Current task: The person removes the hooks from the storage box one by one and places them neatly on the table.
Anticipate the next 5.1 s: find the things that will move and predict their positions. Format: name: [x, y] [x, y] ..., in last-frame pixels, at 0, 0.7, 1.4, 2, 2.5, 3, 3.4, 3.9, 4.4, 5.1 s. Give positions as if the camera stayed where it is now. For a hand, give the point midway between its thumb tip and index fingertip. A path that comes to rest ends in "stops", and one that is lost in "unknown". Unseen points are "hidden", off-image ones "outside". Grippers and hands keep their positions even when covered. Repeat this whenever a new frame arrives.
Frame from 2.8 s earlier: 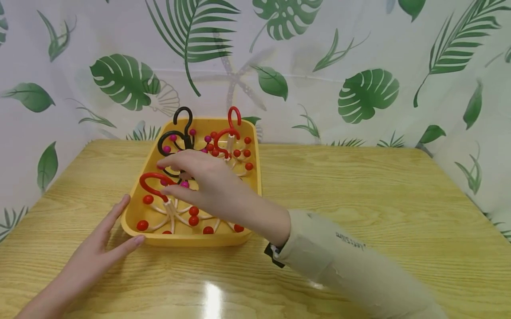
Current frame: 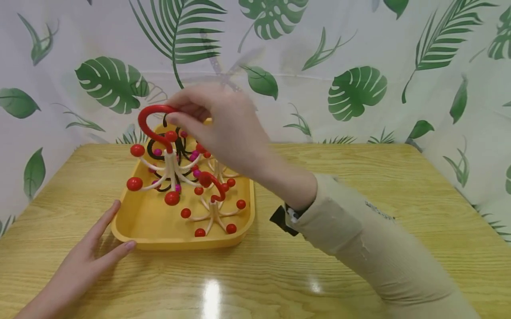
red and cream multi-prong hook: [170, 157] [219, 125] [261, 124] [276, 130] [275, 137] [275, 142] [273, 143] stops
right hand: [183, 119] [241, 87] [278, 94] [289, 105] [288, 114] [288, 119] [287, 122] [285, 122] [271, 118] [226, 166]

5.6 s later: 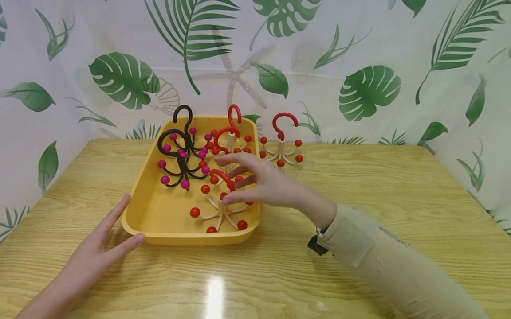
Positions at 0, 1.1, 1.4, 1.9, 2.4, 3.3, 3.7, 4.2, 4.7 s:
red and cream multi-prong hook: [224, 202] [223, 202] [224, 204] [224, 194] [241, 174] [297, 156] [315, 150] [325, 147] [330, 146]
right hand: [230, 178] [231, 178] [231, 176] [232, 162] [254, 137] [310, 120] [325, 116] [334, 115] [340, 116]

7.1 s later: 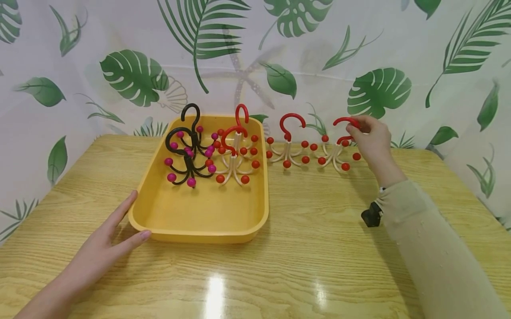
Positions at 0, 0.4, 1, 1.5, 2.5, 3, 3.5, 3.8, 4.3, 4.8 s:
right hand: [348, 125] [351, 121] [322, 112] [278, 115] [208, 113] [185, 129] [191, 138] [191, 139] [191, 141] [187, 128]

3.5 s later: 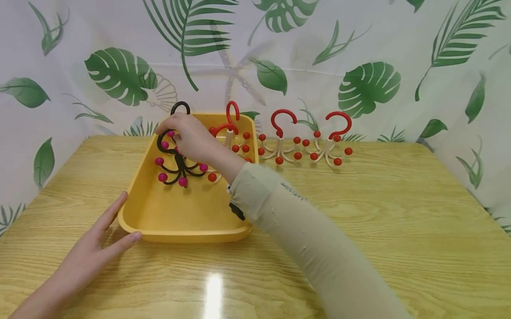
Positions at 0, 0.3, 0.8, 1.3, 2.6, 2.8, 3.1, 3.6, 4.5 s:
black hook with magenta balls: [179, 159] [179, 158] [178, 161] [173, 157] [281, 145] [290, 146] [294, 150] [290, 158] [281, 163]
right hand: [181, 137] [181, 138] [181, 140] [175, 126] [289, 104] [299, 106] [303, 115] [298, 128] [289, 135]

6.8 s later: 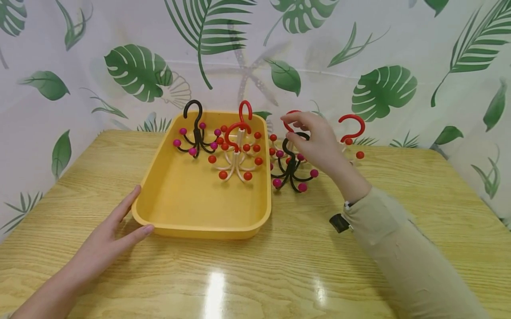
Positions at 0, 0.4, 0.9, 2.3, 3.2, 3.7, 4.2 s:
red and cream multi-prong hook: [236, 155] [236, 155] [236, 155] [236, 169] [268, 165] [306, 160] [335, 160]
right hand: [289, 130] [260, 125] [239, 129] [244, 142] [279, 127] [319, 119] [348, 123]

